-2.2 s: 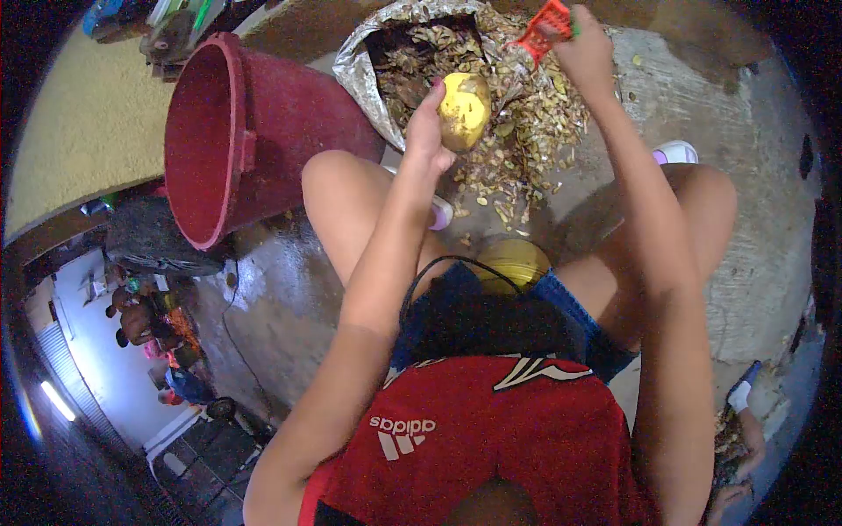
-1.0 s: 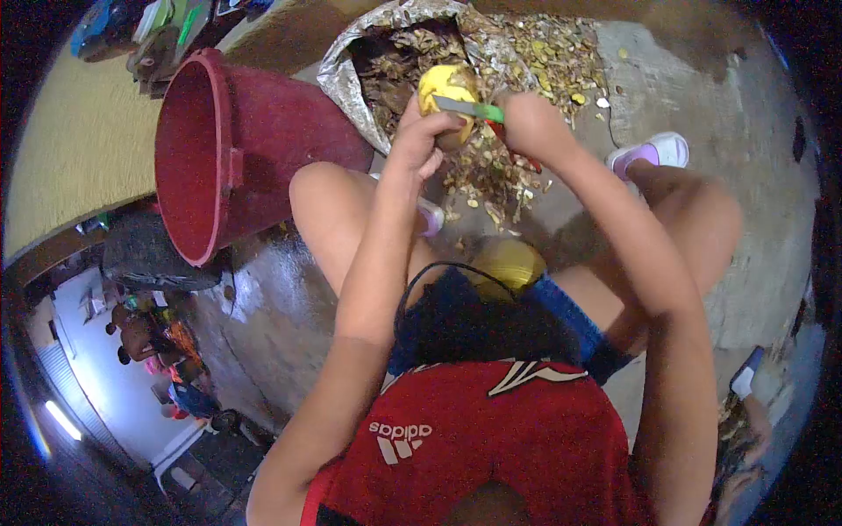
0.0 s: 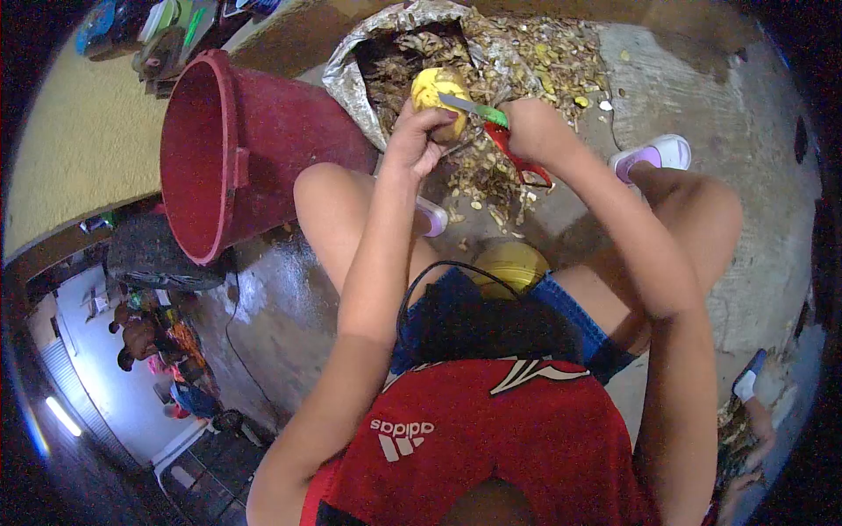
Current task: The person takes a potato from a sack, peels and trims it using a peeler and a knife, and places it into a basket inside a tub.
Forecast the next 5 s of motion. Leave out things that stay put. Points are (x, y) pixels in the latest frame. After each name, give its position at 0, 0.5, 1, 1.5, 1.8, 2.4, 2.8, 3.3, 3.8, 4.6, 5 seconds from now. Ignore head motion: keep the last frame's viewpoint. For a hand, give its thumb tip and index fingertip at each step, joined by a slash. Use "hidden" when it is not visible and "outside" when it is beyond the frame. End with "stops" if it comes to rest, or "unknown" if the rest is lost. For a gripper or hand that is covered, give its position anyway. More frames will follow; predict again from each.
yellow potato: (441, 101) (462, 108) (437, 104) (431, 104) (441, 107) (442, 106) (439, 106) (447, 108) (451, 111) (442, 105) (442, 107)
green-handled knife: (484, 112) (494, 97) (504, 101) (468, 122) (491, 94) (477, 115) (487, 91) (523, 64) (514, 74) (474, 120) (494, 81)
orange-red plastic peeler: (518, 158) (524, 142) (515, 147) hidden hidden hidden (512, 135) (532, 83) (528, 94) (515, 100) (508, 103)
left hand: (452, 117)/(446, 86) (467, 126)/(465, 89) (441, 106)/(436, 79) (403, 87)/(431, 80) (408, 85)/(441, 81) (412, 85)/(439, 81) (407, 86)/(440, 82) (414, 82)/(448, 79) (420, 84)/(452, 82) (415, 83)/(445, 80) (415, 81)/(445, 79)
right hand: (508, 130)/(508, 125) (514, 111)/(518, 109) (512, 136)/(519, 121) (497, 128)/(495, 122) (516, 102)/(518, 100) (504, 120)/(506, 115) (506, 113)/(512, 108) (537, 85)/(536, 78) (535, 92)/(535, 84) (504, 131)/(506, 128) (519, 101)/(520, 100)

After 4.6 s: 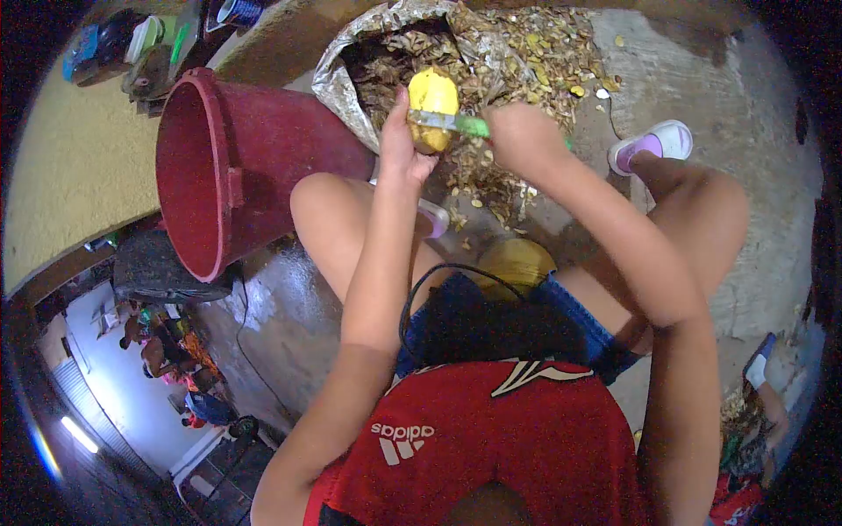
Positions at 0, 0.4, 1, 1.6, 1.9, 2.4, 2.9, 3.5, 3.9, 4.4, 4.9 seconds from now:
yellow potato: (432, 110) (431, 113) (430, 112) (431, 108) (432, 113) (438, 120) (440, 123) (445, 125) stops
green-handled knife: (466, 125) (484, 81) (467, 116) (459, 129) (512, 57) (477, 109) (495, 83) (488, 91) (481, 110) (507, 82) (522, 80)
orange-red plastic peeler: (507, 100) (500, 104) (510, 94) (520, 85) (525, 80) hidden hidden (501, 112) (498, 129) (524, 134) (537, 101)
left hand: (402, 91)/(432, 85) (401, 88)/(433, 83) (395, 88)/(427, 82) (398, 88)/(429, 83) (401, 89)/(431, 82) (406, 89)/(443, 93) (411, 89)/(449, 93) (420, 92)/(451, 95) (414, 92)/(441, 93) stops
right hand: (498, 134)/(499, 130) (512, 100)/(513, 99) (497, 124)/(499, 124) (498, 131)/(495, 122) (536, 80)/(538, 79) (510, 121)/(504, 111) (521, 102)/(518, 94) (515, 106)/(512, 101) (510, 127)/(507, 118) (522, 113)/(524, 102) (537, 102)/(539, 96)

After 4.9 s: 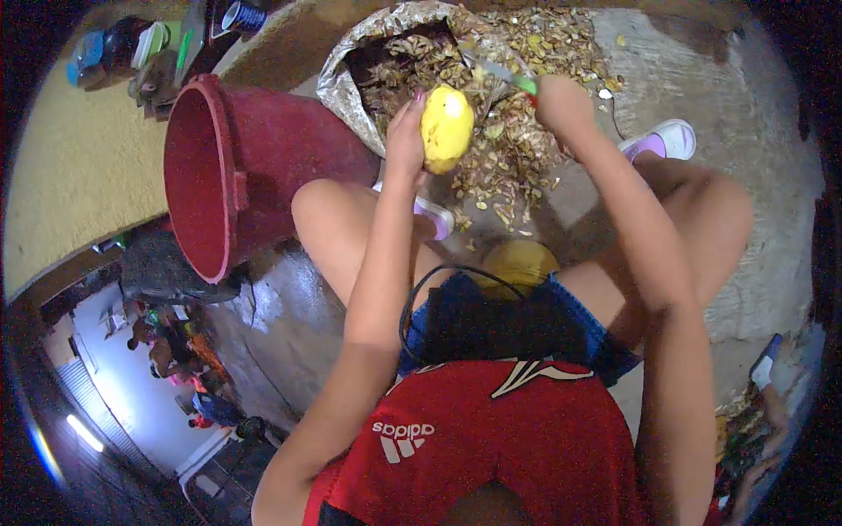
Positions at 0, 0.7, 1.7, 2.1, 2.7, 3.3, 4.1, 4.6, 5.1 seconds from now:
yellow potato: (447, 129) (449, 125) (452, 116) (462, 121) (463, 127) (450, 120) (443, 121) (446, 125) (427, 115)
green-handled knife: (520, 82) (478, 118) (484, 115) (515, 82) (511, 89) (485, 112) (512, 83) (510, 93) (497, 108)
orange-red plastic peeler: (535, 103) (495, 136) (505, 134) (531, 106) (524, 111) (529, 119) (535, 131) (539, 138) (527, 157)
left hand: (417, 94)/(437, 97) (406, 93)/(451, 95) (480, 148)/(464, 103) (486, 156)/(467, 98) (485, 165)/(465, 104) (468, 145)/(457, 101) (456, 152)/(453, 98) (452, 157)/(452, 96) (400, 88)/(425, 85)
right hand: (535, 103)/(537, 97) (504, 135)/(498, 123) (512, 127)/(508, 116) (537, 102)/(541, 98) (527, 109)/(530, 101) (513, 123)/(510, 114) (525, 107)/(533, 104) (522, 113)/(522, 106) (521, 133)/(519, 121)

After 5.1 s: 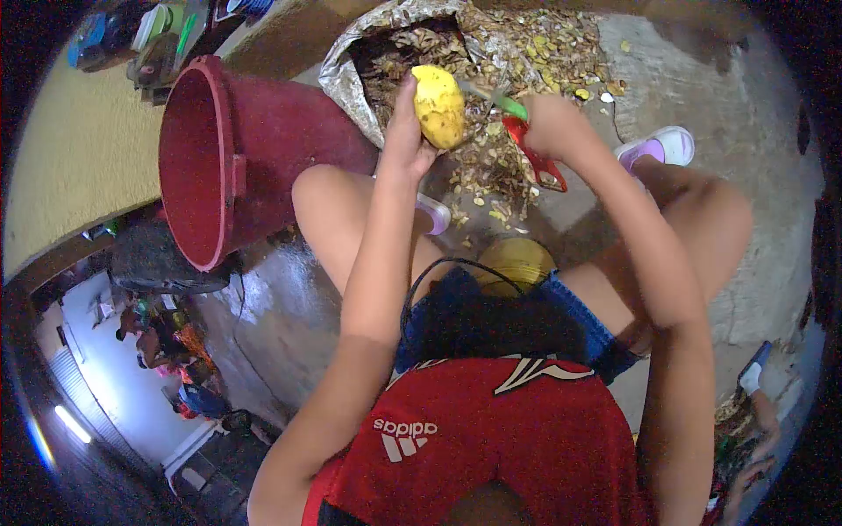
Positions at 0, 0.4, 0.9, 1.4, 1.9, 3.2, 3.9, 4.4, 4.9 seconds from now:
yellow potato: (438, 107) (431, 106) (459, 125) (461, 146) (466, 146) (452, 118) (450, 120) (450, 116) (466, 130)
green-handled knife: (508, 104) (516, 132) (530, 142) (521, 139) (507, 130) (495, 129) (541, 87) (493, 127) (548, 80)
orange-red plastic peeler: (534, 154) (532, 178) (516, 186) (518, 185) (528, 176) (526, 173) (557, 135) (561, 122) (564, 109)
left hand: (413, 77)/(437, 77) (392, 87)/(415, 86) (423, 111)/(463, 110) (446, 129)/(468, 120) (489, 176)/(471, 116) (470, 145)/(440, 102) (474, 151)/(446, 104) (475, 146)/(443, 98) (487, 164)/(464, 107)
right hand: (530, 130)/(528, 118) (532, 165)/(532, 147) (516, 178)/(521, 159) (520, 173)/(524, 154) (525, 158)/(525, 147) (516, 146)/(522, 141) (555, 113)/(562, 108) (520, 144)/(519, 134) (565, 99)/(568, 98)

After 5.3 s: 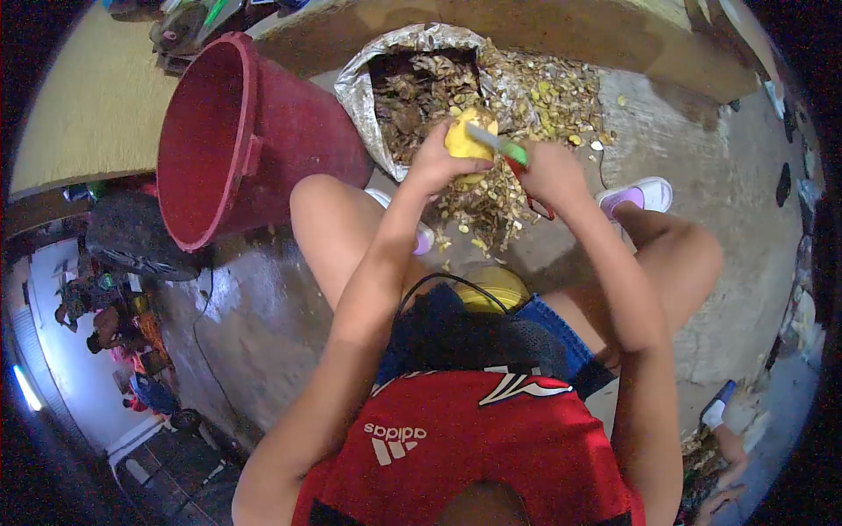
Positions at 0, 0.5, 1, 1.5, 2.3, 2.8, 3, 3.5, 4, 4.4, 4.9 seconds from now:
green-handled knife: (508, 149) (552, 120) (517, 138) (522, 131) (512, 146) (513, 153) (520, 145) (518, 137) (521, 140) (520, 144) (532, 141)
orange-red plastic peeler: (528, 191) (559, 163) (545, 170) (530, 179) (535, 189) (534, 201) (534, 190) (528, 185) (523, 189) (517, 192) (526, 185)
left hand: (488, 166)/(471, 125) (491, 177)/(484, 127) (494, 170)/(469, 123) (485, 152)/(473, 119) (491, 163)/(474, 121) (483, 161)/(471, 119) (479, 165)/(469, 122) (476, 155)/(464, 117) (472, 149)/(452, 109) (489, 157)/(473, 120) (496, 161)/(479, 125)
right hand: (525, 168)/(525, 159) (559, 139)/(562, 134) (533, 150)/(536, 145) (533, 161)/(534, 153) (529, 161)/(530, 153) (530, 177)/(532, 168) (532, 168)/(535, 162) (528, 170)/(527, 155) (524, 177)/(533, 167) (521, 178)/(526, 168) (532, 171)/(535, 162)

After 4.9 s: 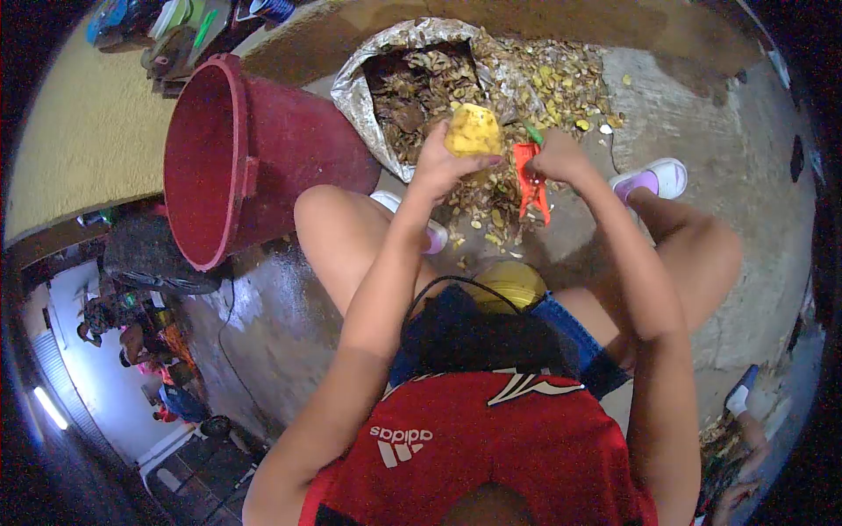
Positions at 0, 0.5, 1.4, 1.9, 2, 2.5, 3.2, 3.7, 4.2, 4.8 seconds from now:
green-handled knife: (533, 134) (510, 142) (503, 137) (499, 140) (498, 140) (506, 129) (517, 122) (525, 124) (495, 137) (503, 140)
orange-red plastic peeler: (530, 181) (536, 186) (545, 194) (515, 160) (515, 161) (524, 179) (527, 171) (552, 175) (522, 190) (521, 191)
left hand: (494, 161)/(473, 124) (490, 164)/(469, 130) (482, 159)/(466, 128) (480, 158)/(465, 134) (479, 157)/(464, 133) (478, 155)/(463, 131) (478, 156)/(460, 126) (475, 160)/(458, 125) (468, 156)/(452, 123) (477, 148)/(466, 127)
right hand: (534, 166)/(538, 156) (536, 158)/(534, 151) (527, 151)/(530, 150) (526, 158)/(525, 156) (525, 159)/(524, 157) (517, 152)/(520, 146) (528, 148)/(527, 138) (537, 141)/(543, 138) (512, 160)/(516, 153) (518, 170)/(519, 159)

